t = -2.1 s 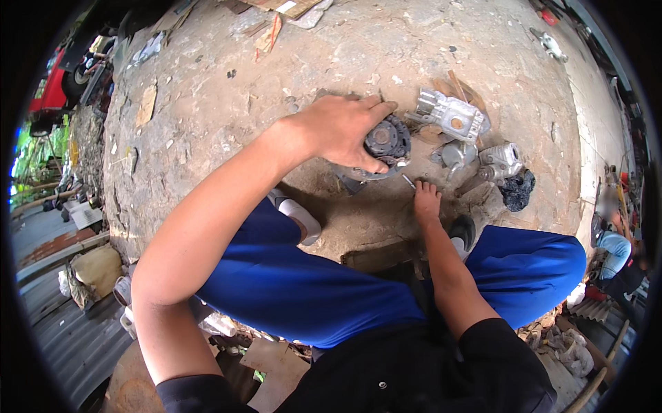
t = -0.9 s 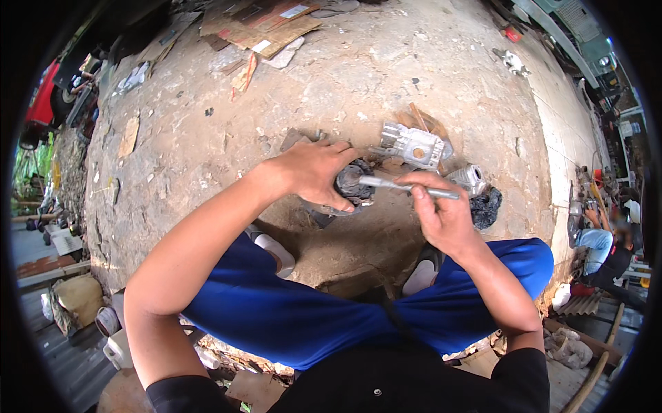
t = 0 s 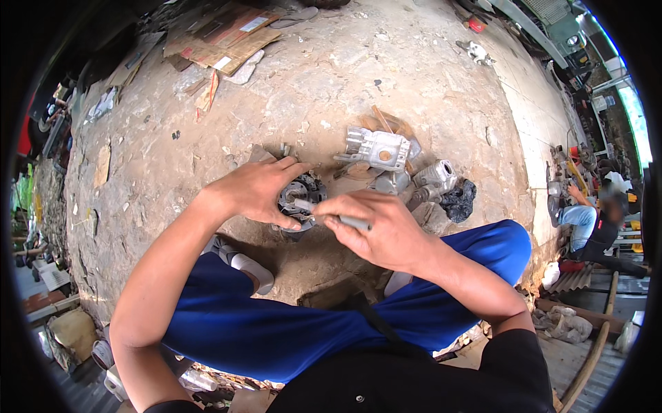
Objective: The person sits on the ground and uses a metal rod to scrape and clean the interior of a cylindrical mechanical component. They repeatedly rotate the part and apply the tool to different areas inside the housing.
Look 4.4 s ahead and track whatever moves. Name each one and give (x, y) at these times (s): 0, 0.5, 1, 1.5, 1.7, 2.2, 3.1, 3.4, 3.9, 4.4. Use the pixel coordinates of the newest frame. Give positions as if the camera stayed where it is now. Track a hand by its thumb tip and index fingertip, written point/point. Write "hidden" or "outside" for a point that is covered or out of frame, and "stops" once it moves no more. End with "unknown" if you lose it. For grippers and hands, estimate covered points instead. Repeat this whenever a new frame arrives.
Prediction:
slim gray metal rod tool: (331, 214) (333, 201) (336, 195) (338, 183) (345, 176) (363, 170) (370, 183) (361, 210) (354, 225) (360, 227)
dark cylindrical motor assembly: (300, 198) (302, 196) (306, 198) (303, 198) (312, 197) (317, 194) (304, 194) (294, 200) stops
left hand: (294, 232)/(308, 164) (300, 227)/(307, 161) (300, 230)/(312, 165) (297, 227)/(307, 162) (305, 229)/(317, 167) (307, 220)/(318, 165) (293, 223)/(315, 159) (282, 230)/(311, 158) (278, 226)/(302, 146) (279, 229)/(315, 159)
right hand: (331, 224)/(323, 212) (325, 212)/(322, 201) (328, 204)/(329, 198) (321, 199)/(329, 186) (331, 183)/(337, 171) (356, 170)/(350, 171) (373, 182)/(364, 179) (365, 209)/(355, 200) (354, 232)/(345, 218) (352, 234)/(343, 222)

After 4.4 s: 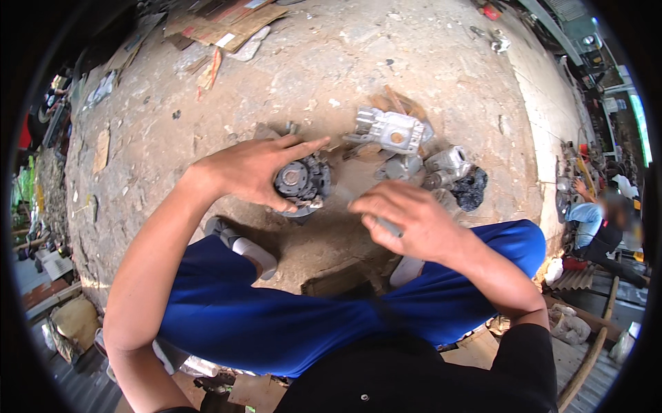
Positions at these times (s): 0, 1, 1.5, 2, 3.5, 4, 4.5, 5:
slim gray metal rod tool: (372, 216) (366, 209) (372, 211) (377, 218) (370, 222) (381, 215) (365, 236) (362, 239)
dark cylindrical motor assembly: (301, 182) (304, 179) (308, 176) (309, 180) (309, 188) (311, 199) (312, 178) (312, 178)
left hand: (284, 214)/(324, 139) (292, 212)/(321, 135) (296, 208)/(323, 135) (295, 217)/(320, 144) (283, 221)/(326, 154) (281, 220)/(340, 172) (285, 204)/(330, 148) (286, 206)/(328, 150)
right hand: (364, 223)/(355, 210) (363, 225)/(356, 209) (368, 219)/(365, 203) (375, 215)/(371, 210) (370, 219)/(361, 222) (374, 219)/(371, 219) (369, 230)/(365, 227) (360, 242)/(355, 239)

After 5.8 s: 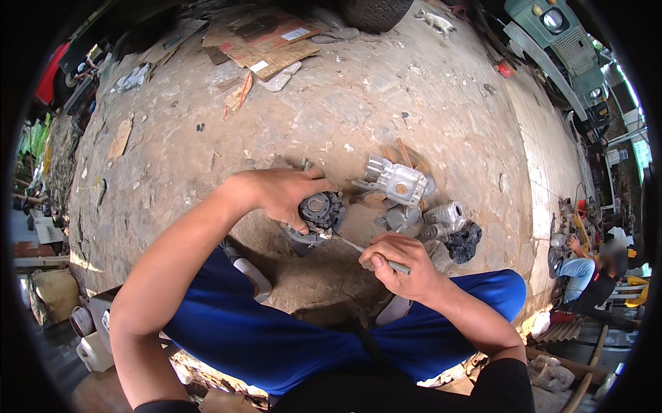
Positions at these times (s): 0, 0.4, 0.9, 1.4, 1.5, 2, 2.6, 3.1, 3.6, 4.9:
slim gray metal rod tool: (372, 254) (379, 261) (363, 272) (365, 269) (371, 266) (359, 275) (357, 282) (376, 259) (366, 267) hidden
dark cylindrical motor assembly: (320, 213) (319, 219) (327, 217) (325, 217) (323, 217) (318, 213) (320, 219) (328, 206) (329, 203) hidden
left hand: (296, 234)/(334, 189) (295, 237)/(341, 196) (303, 238)/(347, 197) (300, 240)/(343, 196) (300, 239)/(342, 194) (294, 240)/(340, 189) (297, 243)/(338, 190) (323, 234)/(335, 181) (334, 219)/(320, 178) (333, 127)/(334, 83)
right hand: (369, 259)/(366, 259) (367, 263)/(369, 260) (363, 272)/(368, 269) (357, 280)/(365, 276) (362, 274)/(370, 270) (353, 286)/(364, 277) (352, 291)/(361, 285) (365, 264)/(374, 258) (354, 290)/(366, 278) (483, 220)/(473, 215)

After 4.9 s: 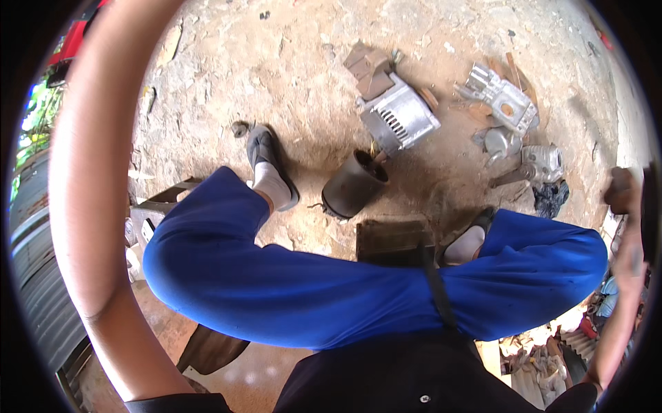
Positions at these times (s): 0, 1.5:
left hand: outside (377, 172)/(360, 170)
right hand: (620, 194)/(603, 179) (515, 252)/(519, 206)

